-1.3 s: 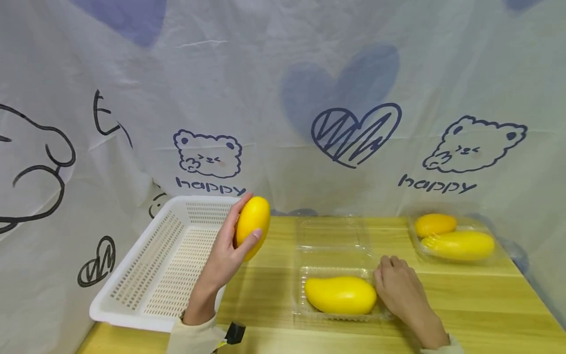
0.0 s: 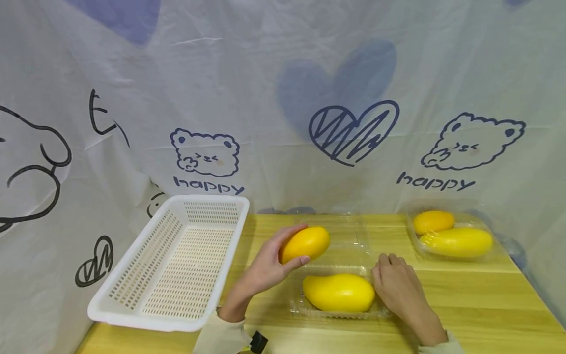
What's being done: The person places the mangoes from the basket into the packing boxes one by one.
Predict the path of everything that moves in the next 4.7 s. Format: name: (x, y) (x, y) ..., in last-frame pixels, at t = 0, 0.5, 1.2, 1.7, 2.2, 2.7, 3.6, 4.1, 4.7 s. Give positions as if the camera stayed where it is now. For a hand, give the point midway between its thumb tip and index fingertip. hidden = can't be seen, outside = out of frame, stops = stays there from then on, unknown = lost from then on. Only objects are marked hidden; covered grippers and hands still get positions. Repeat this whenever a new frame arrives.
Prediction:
small orange-yellow mango: (305, 245) (314, 251) (317, 256) (321, 260) (323, 264) (323, 265) (321, 268) stops
left hand: (306, 237) (313, 245) (317, 249) (319, 253) (319, 255) (318, 257) (309, 246) (289, 230) (291, 235)

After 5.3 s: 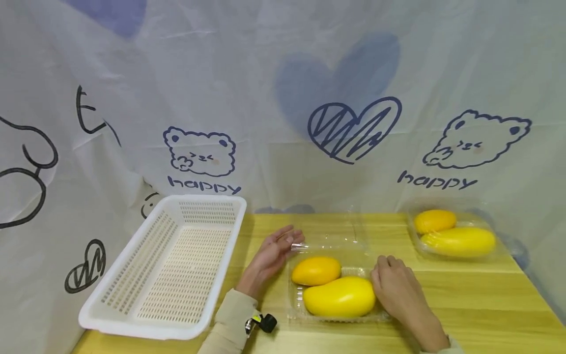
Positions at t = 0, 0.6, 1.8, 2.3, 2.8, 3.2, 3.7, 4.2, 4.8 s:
small orange-yellow mango: (317, 270) (317, 270) (314, 248) (312, 243) stops
clear plastic clamshell box: (333, 279) (331, 278) (330, 257) (329, 252) stops
left hand: (291, 230) (290, 223) (289, 222) (290, 235) (287, 240) (289, 245) (288, 252) (300, 257) (350, 280)
right hand: (371, 267) (369, 265) (363, 244) (360, 239) (358, 233) (363, 236) (363, 243) (364, 249) (364, 250)

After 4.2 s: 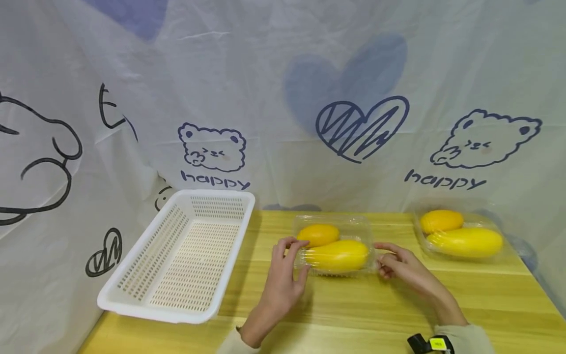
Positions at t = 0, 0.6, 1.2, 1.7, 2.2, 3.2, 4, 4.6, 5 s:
left hand: (306, 252) (355, 276) (365, 267) (367, 268) (369, 268) (370, 269) (348, 268) (299, 237) (289, 239)
right hand: (369, 246) (369, 247) (370, 249) (370, 255) (370, 260) (371, 257) stops

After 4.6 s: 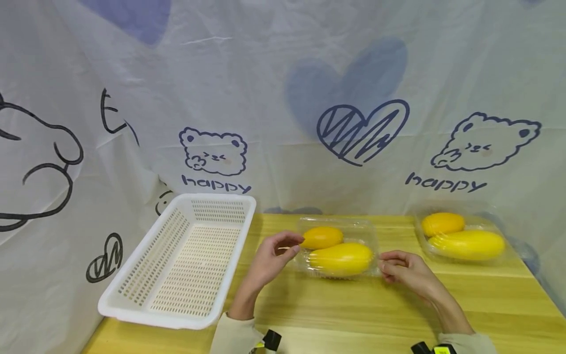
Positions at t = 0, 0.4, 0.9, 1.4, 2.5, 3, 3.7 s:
left hand: (300, 240) (290, 242) (292, 245) (292, 247) stops
right hand: (371, 256) (372, 256) (371, 255) (370, 247) (300, 270) (297, 264) (297, 264)

